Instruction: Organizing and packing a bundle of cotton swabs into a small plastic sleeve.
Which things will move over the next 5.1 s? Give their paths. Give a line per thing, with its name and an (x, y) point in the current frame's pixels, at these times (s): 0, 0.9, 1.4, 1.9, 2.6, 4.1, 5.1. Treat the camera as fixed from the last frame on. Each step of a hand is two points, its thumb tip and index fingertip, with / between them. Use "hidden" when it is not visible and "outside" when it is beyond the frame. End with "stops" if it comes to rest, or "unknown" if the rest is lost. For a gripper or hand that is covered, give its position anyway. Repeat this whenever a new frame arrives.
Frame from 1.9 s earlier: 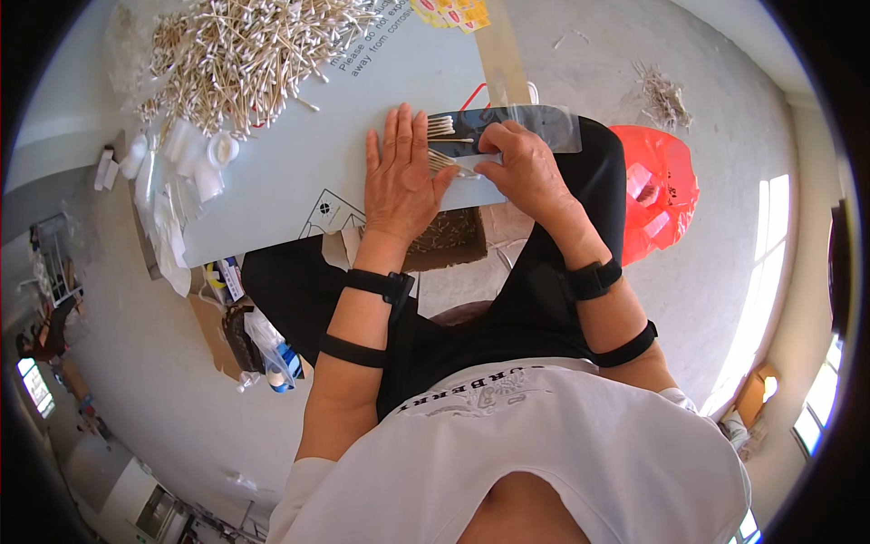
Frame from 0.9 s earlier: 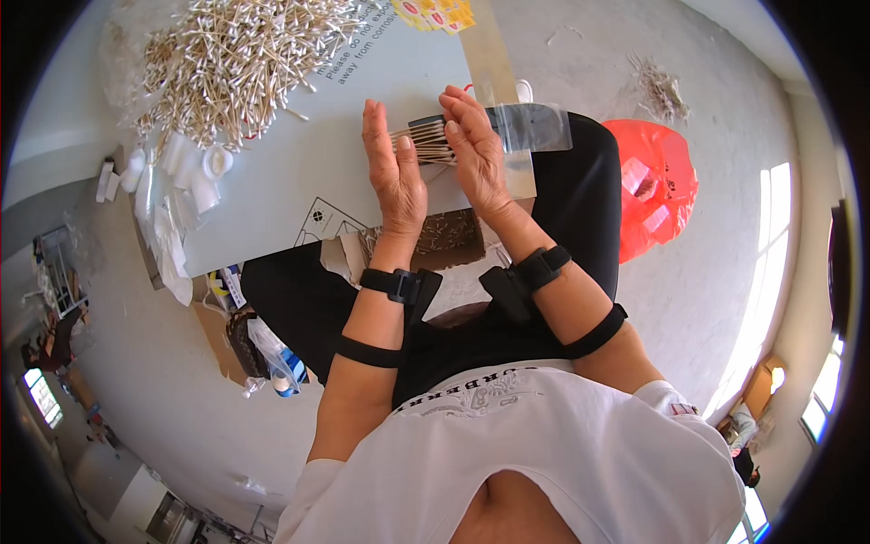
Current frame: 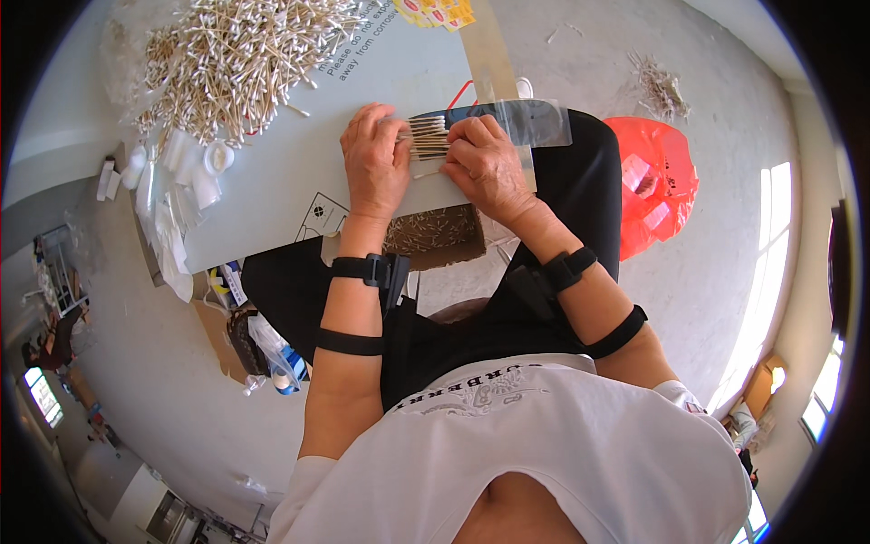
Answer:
bundle of cotton swabs: (427, 139) (430, 137) (435, 136) (436, 135) (438, 140) (441, 139) (457, 124)
left hand: (406, 141)/(404, 122) (405, 126)/(378, 92) (413, 135)/(414, 131) (417, 137)/(418, 132) (429, 141)/(391, 103) (423, 128)/(392, 90) (474, 151)/(437, 104)
right hand: (448, 170)/(455, 161) (465, 121)/(461, 92) (472, 130)/(476, 110) (475, 129)/(473, 111) (473, 119)/(465, 96) (468, 117)/(466, 90) (499, 128)/(512, 127)

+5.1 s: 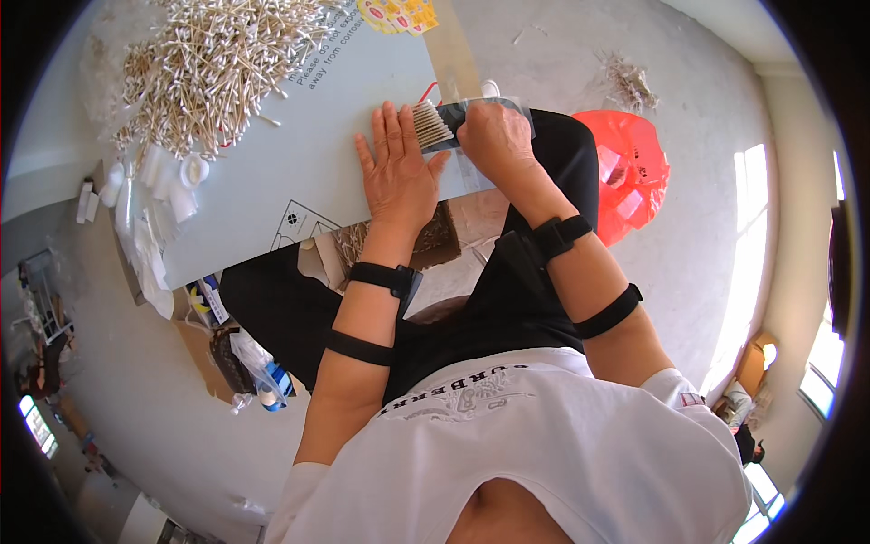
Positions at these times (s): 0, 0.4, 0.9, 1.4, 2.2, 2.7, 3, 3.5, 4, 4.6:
bundle of cotton swabs: (424, 126) (451, 126) (473, 119) (483, 118) stops
clear plastic sleeve: (503, 114) (491, 119) (498, 122) (489, 122) stops
small yellow label: hidden hidden hidden hidden hidden (373, 26) (360, 31) (433, 130) (465, 124) (463, 124)
left hand: (442, 152)/(404, 107) (467, 157)/(434, 107) (460, 128)/(419, 87) (452, 110)/(417, 81) (434, 94)/(412, 68) (370, 30)/(348, 21) (358, 37)/(341, 30) (425, 124)/(423, 126) (449, 123)/(442, 116) (462, 149)/(419, 102)
right hand: (466, 128)/(478, 126) (473, 121)/(479, 127) (526, 96)/(529, 96) (492, 113)/(487, 115) (489, 119)/(480, 122) (491, 122)/(481, 123) (489, 117)/(480, 119) (485, 111)/(479, 115) stops

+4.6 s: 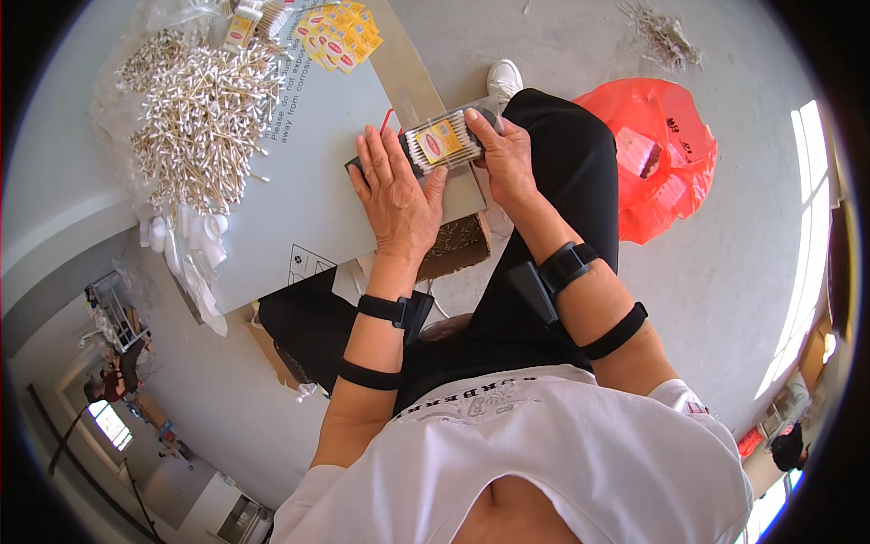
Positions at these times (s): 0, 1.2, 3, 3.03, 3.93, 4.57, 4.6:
bundle of cotton swabs: hidden hidden (311, 153) (312, 154) (345, 187) (355, 190) (358, 187)
left hand: (445, 166)/(388, 127) (271, 169)/(254, 151) (297, 172)/(281, 148) (301, 175)/(285, 151) (315, 175)/(299, 173) (356, 196)/(345, 193) (358, 197)/(347, 193)
right hand: (467, 111)/(463, 124) (385, 172)/(383, 161) (363, 158)/(367, 151) (364, 160)/(369, 154) (376, 182)/(379, 177) (341, 137)/(347, 130) (339, 132)/(345, 126)

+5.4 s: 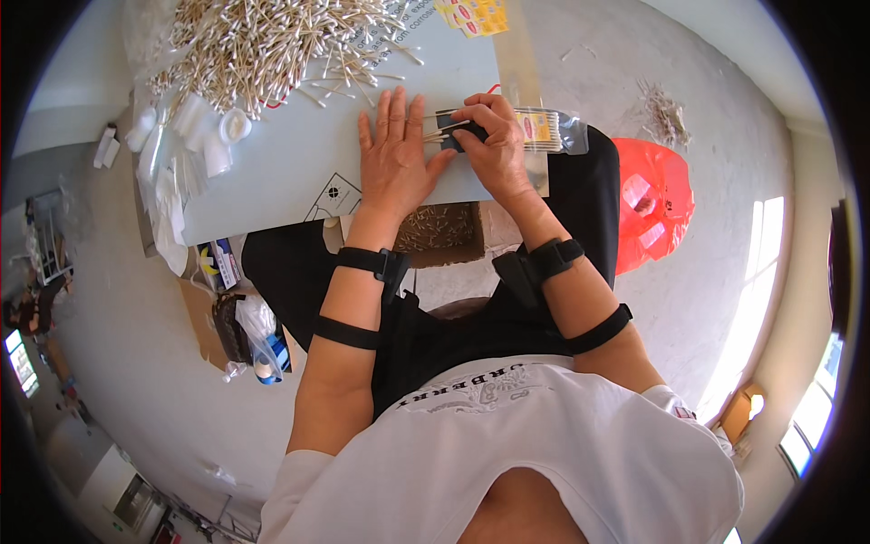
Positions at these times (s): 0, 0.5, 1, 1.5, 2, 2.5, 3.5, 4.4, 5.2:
left hand: (447, 152)/(416, 97) (440, 166)/(401, 115) (441, 176)/(404, 124) (443, 182)/(408, 130) (419, 133)/(381, 97) (426, 144)/(406, 100) (431, 164)/(424, 130) (447, 173)/(423, 123) (366, 107)/(348, 82)
right hand: (460, 131)/(458, 116) (443, 144)/(446, 134) (448, 152)/(449, 147) (450, 156)/(451, 152) (474, 123)/(475, 92) (467, 133)/(465, 97) (463, 152)/(463, 131) (463, 155)/(461, 136) (369, 78)/(382, 72)

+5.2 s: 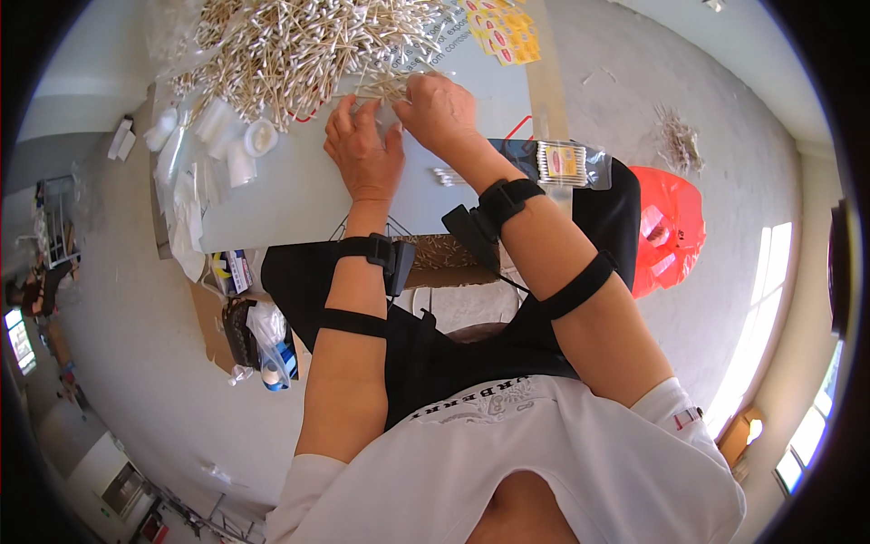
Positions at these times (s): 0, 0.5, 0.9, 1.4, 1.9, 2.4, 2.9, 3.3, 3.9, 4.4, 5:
left hand: (393, 128)/(377, 102) (397, 126)/(371, 90) (399, 126)/(408, 105) (412, 121)/(414, 114) (404, 121)/(408, 113) (397, 121)/(399, 110) (397, 118)/(400, 111) (398, 120)/(402, 113) (397, 110)/(399, 104) (394, 118)/(398, 108) (422, 146)/(428, 128)
right hand: (398, 100)/(411, 94) (464, 123)/(468, 125) (481, 130)/(483, 130) (468, 139)/(476, 127) (445, 115)/(449, 114) (469, 124)/(474, 121) (420, 104)/(423, 104) (432, 104)/(435, 105) (441, 111)/(445, 107) (476, 122)/(478, 116) (467, 147)/(472, 141)

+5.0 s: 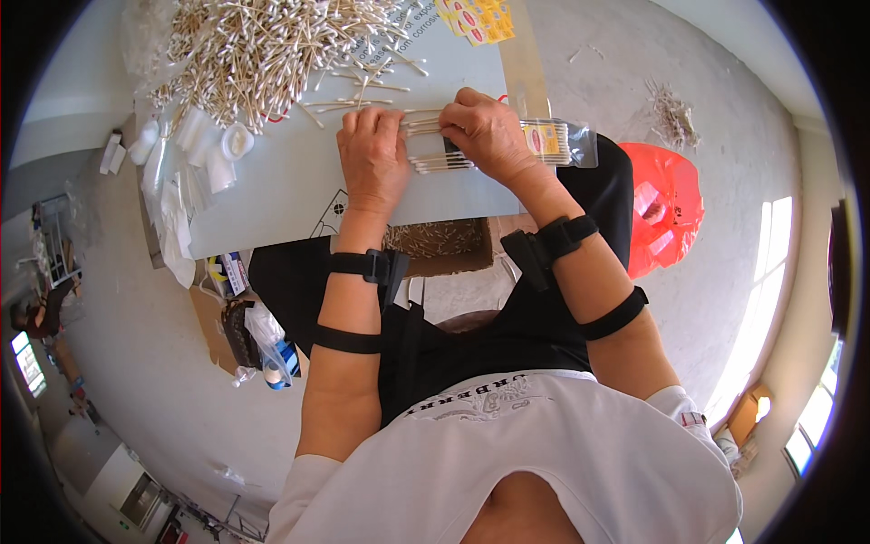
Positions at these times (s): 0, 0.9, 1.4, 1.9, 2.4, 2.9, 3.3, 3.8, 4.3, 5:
bundle of cotton swabs: (439, 160) (439, 160) (439, 160) (439, 160) (439, 160) (439, 160) (441, 146) (441, 144) (456, 145) (512, 141)
left hand: (399, 135)/(403, 116) (402, 127)/(413, 114) (366, 126)/(362, 112) (365, 125)/(361, 120) (370, 103)/(366, 95) (395, 119)/(397, 105) (406, 125)/(397, 99) (438, 149)/(404, 101) unknown
right hand: (445, 133)/(449, 126) (456, 116)/(453, 111) (428, 108)/(430, 101) (401, 97)/(406, 96) (403, 85)/(403, 80) (432, 96)/(435, 96) (460, 107)/(453, 88) (463, 133)/(458, 95) (465, 169)/(458, 138) unknown

